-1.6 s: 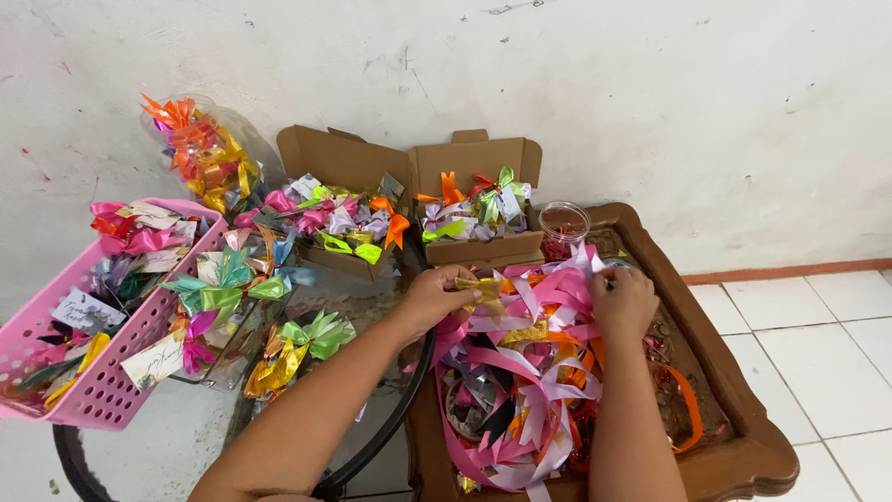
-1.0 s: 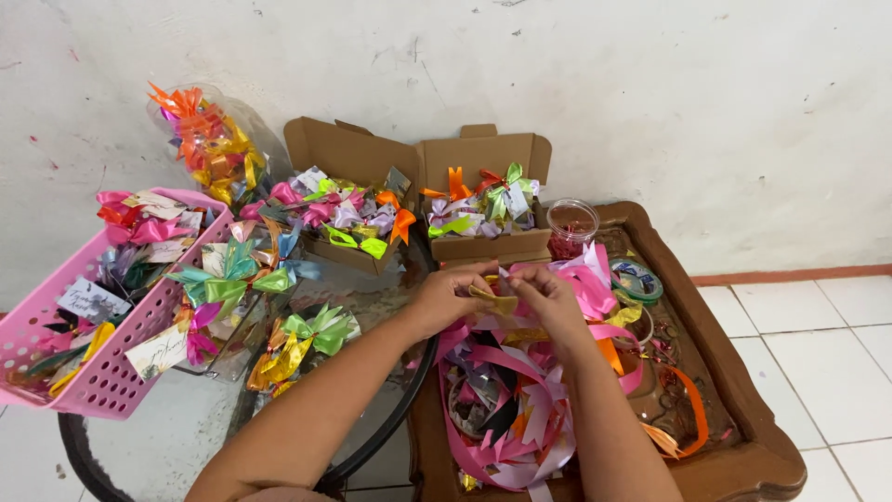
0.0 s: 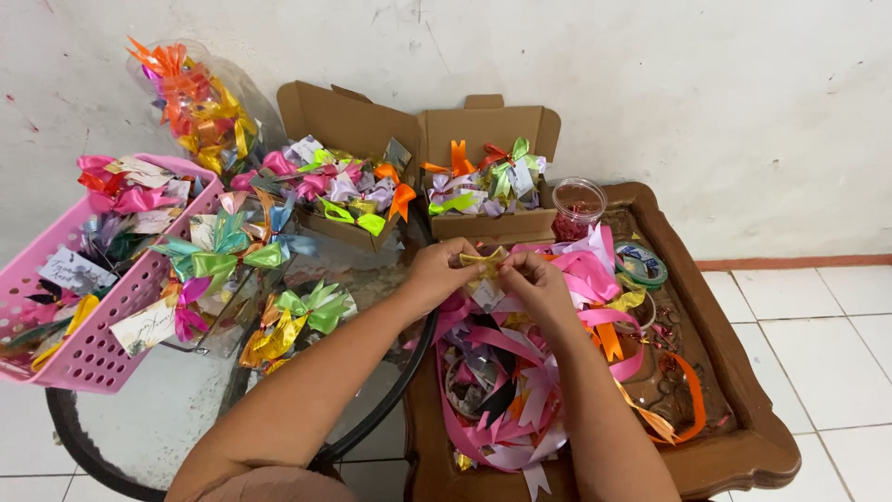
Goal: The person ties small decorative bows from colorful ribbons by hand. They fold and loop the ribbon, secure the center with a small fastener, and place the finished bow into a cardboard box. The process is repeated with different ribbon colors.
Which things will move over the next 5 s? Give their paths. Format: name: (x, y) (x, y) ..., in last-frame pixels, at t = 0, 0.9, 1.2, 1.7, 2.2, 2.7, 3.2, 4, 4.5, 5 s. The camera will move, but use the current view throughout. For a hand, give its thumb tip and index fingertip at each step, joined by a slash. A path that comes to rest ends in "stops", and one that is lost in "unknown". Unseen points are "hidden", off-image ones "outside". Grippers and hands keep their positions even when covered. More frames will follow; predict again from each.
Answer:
left hand: (481, 272)/(480, 264) (480, 272)/(481, 266) (483, 281)/(482, 271) (483, 274)/(484, 269) (484, 275)/(483, 273) (474, 274)/(481, 270) (476, 273)/(480, 270) (476, 268)/(478, 266) (470, 262)/(475, 255) (473, 253)/(474, 246)
right hand: (500, 272)/(500, 269) (487, 281)/(492, 271) (495, 275)/(498, 266) (488, 266)/(494, 264) (491, 267)/(494, 265) (489, 270)/(490, 262) (484, 272)/(490, 259) (480, 275)/(488, 259) (476, 277)/(482, 266) (474, 271)/(475, 277)

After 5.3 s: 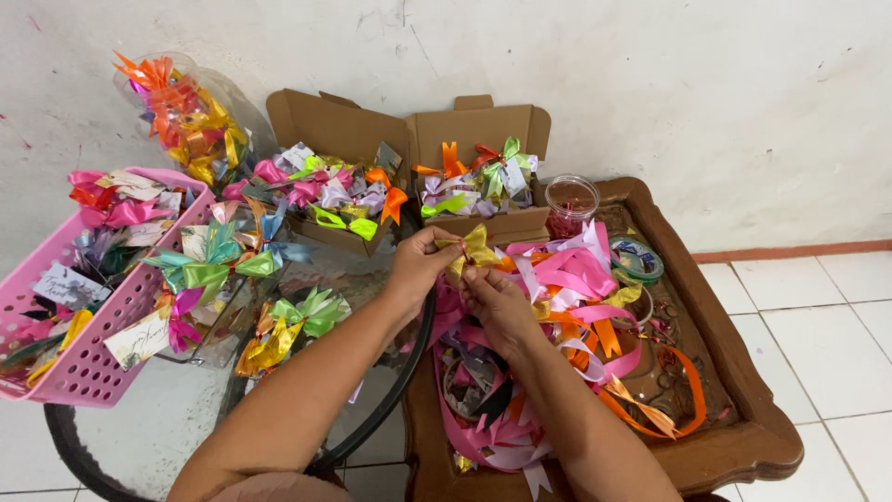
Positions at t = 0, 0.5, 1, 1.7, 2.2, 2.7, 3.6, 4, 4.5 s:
gold ribbon bow: (467, 250) (466, 249) (476, 256) (483, 279) (484, 290) (483, 292) (479, 297) (481, 301) (473, 284)
left hand: (459, 247)/(457, 241) (462, 248)/(457, 242) (467, 249)/(464, 241) (472, 275)/(472, 268) (475, 290)/(476, 278) (474, 296)/(477, 285) (475, 297)/(478, 289) (479, 301)/(479, 291) (482, 290)/(482, 280)
right hand: (465, 271)/(467, 276) (476, 273)/(467, 271) (463, 270)/(470, 275) (472, 283)/(480, 276) (479, 288)/(480, 279) (481, 283)/(479, 278) (483, 283)/(482, 278) (480, 285)/(479, 280) (479, 295)/(478, 277)

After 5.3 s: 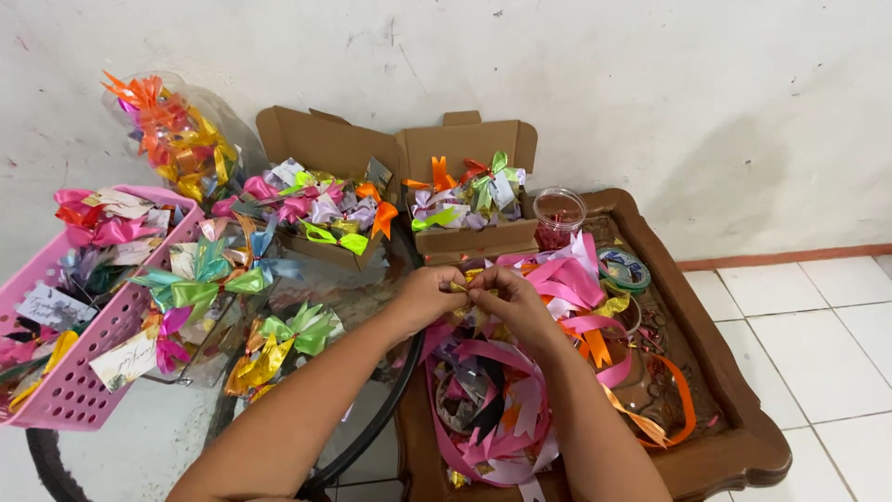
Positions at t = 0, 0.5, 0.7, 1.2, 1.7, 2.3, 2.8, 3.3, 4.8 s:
left hand: (475, 304)/(472, 295) (481, 301)/(477, 295) (482, 300)/(477, 296) (477, 301)/(472, 292) (482, 304)/(476, 296) (480, 305)/(477, 296) (488, 303)/(481, 299) (485, 288)/(481, 280) (471, 283)/(472, 276)
right hand: (467, 301)/(469, 290) (472, 296)/(475, 286) (471, 294)/(471, 285) (468, 291)/(471, 287) (476, 287)/(477, 283) (480, 302)/(482, 293) (478, 286)/(480, 281) (476, 284)/(480, 279) (473, 295)/(476, 270)

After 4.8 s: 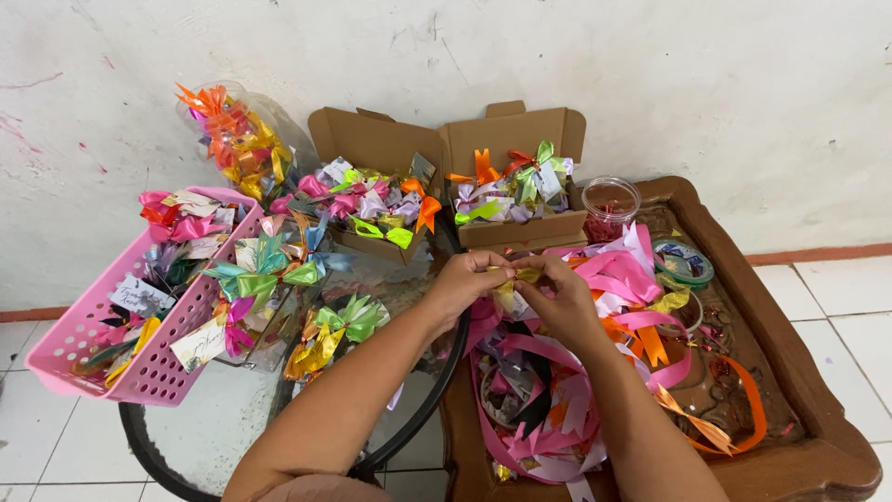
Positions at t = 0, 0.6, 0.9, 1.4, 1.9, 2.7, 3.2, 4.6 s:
gold ribbon bow: (514, 282) (521, 273) (522, 268) (516, 265) (516, 260) (523, 266) (524, 266) (546, 252)
right hand: (512, 288)/(515, 264) (517, 284)/(522, 256) (520, 279)/(531, 249) (521, 277)/(524, 263) (512, 279)/(517, 267) (516, 274)/(524, 278) (518, 267)/(527, 275) (559, 250)/(563, 257)

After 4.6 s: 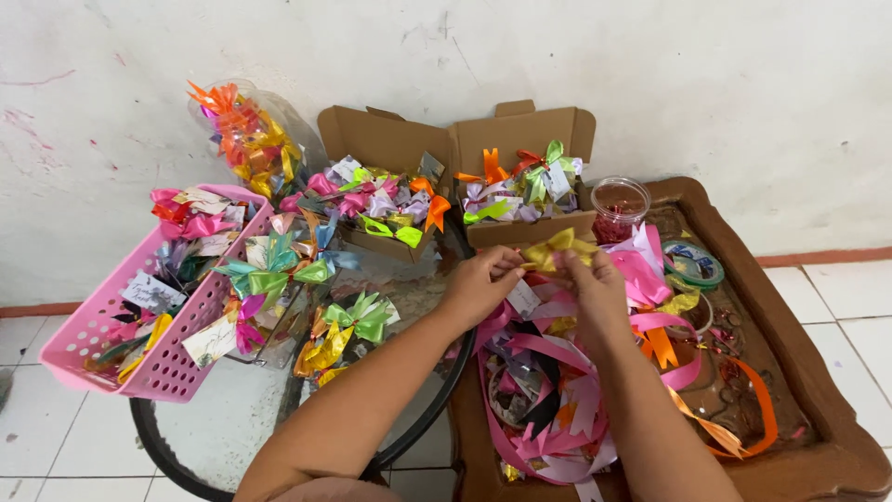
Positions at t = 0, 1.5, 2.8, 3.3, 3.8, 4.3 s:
gold ribbon bow: (557, 251) (556, 207) stops
small white paper tag: (523, 297) (531, 271) (538, 266) (556, 197) (559, 179) (559, 179)
right hand: (570, 249)/(573, 256) (539, 282)/(540, 267) (542, 303)/(535, 285) (566, 194)/(574, 190) (539, 234)/(548, 227) (567, 274)/(563, 269)

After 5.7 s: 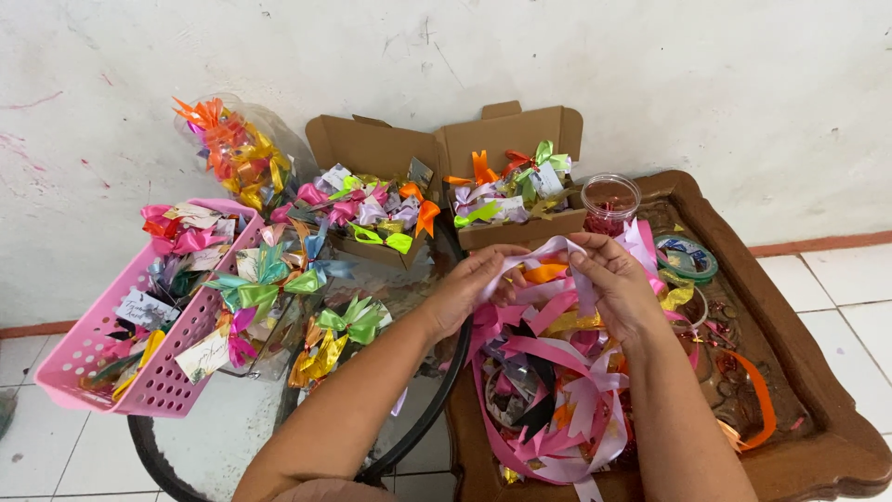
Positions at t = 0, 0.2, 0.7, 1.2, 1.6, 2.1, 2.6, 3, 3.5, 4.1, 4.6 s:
lavender satin ribbon: (546, 251) (547, 252) (548, 271) (521, 268) (524, 266) (524, 268) (515, 257) (513, 257) (515, 257) (518, 260) (521, 263)
left hand: (500, 252)/(524, 248) (511, 268)/(522, 256) (535, 311)/(536, 295) (505, 264)/(505, 256) (516, 268)/(514, 262) (527, 282)/(520, 260) (517, 269)/(510, 255) (516, 268)/(509, 262) (515, 269)/(506, 266) (520, 269)/(514, 267) (517, 274)/(512, 272)
right hand: (574, 259)/(575, 236) (571, 261)/(572, 239) (564, 262)/(569, 234) (541, 293)/(542, 285) (530, 268)/(535, 272) (526, 266)/(532, 267) (521, 273)/(526, 272) (514, 274)/(520, 272) (515, 273)/(521, 274) (518, 274)/(523, 279) (525, 268)/(526, 264)

